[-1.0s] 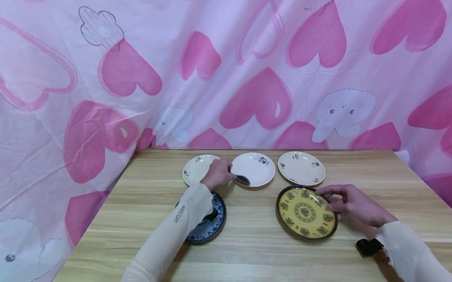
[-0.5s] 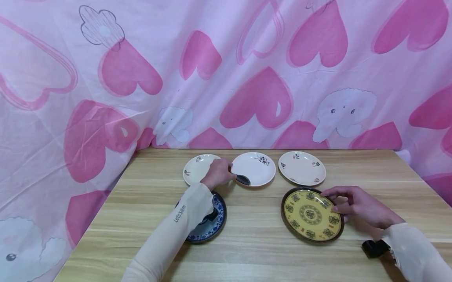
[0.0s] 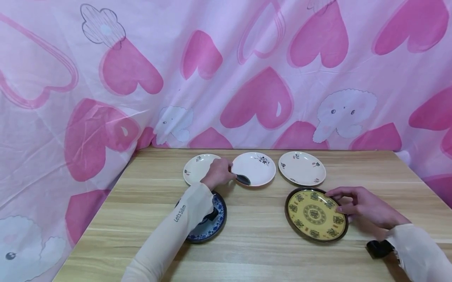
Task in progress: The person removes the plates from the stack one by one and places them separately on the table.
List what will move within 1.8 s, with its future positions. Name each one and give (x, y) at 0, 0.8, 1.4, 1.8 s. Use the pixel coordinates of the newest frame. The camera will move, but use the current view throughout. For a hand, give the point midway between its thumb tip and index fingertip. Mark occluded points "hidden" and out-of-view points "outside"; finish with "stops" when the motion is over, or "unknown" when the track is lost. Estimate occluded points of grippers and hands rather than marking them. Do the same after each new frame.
right hand: (333, 204) (336, 207) (341, 196) (330, 179)

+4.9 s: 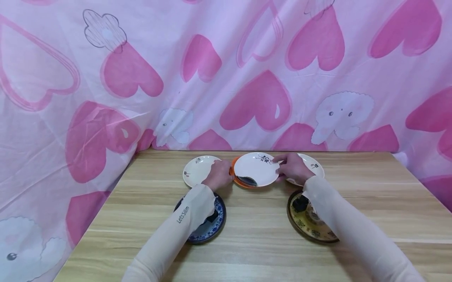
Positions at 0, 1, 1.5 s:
white plate with black flowers and dark patch: (257, 169) (258, 191) (258, 204)
right hand: (276, 168) (276, 183) (274, 192)

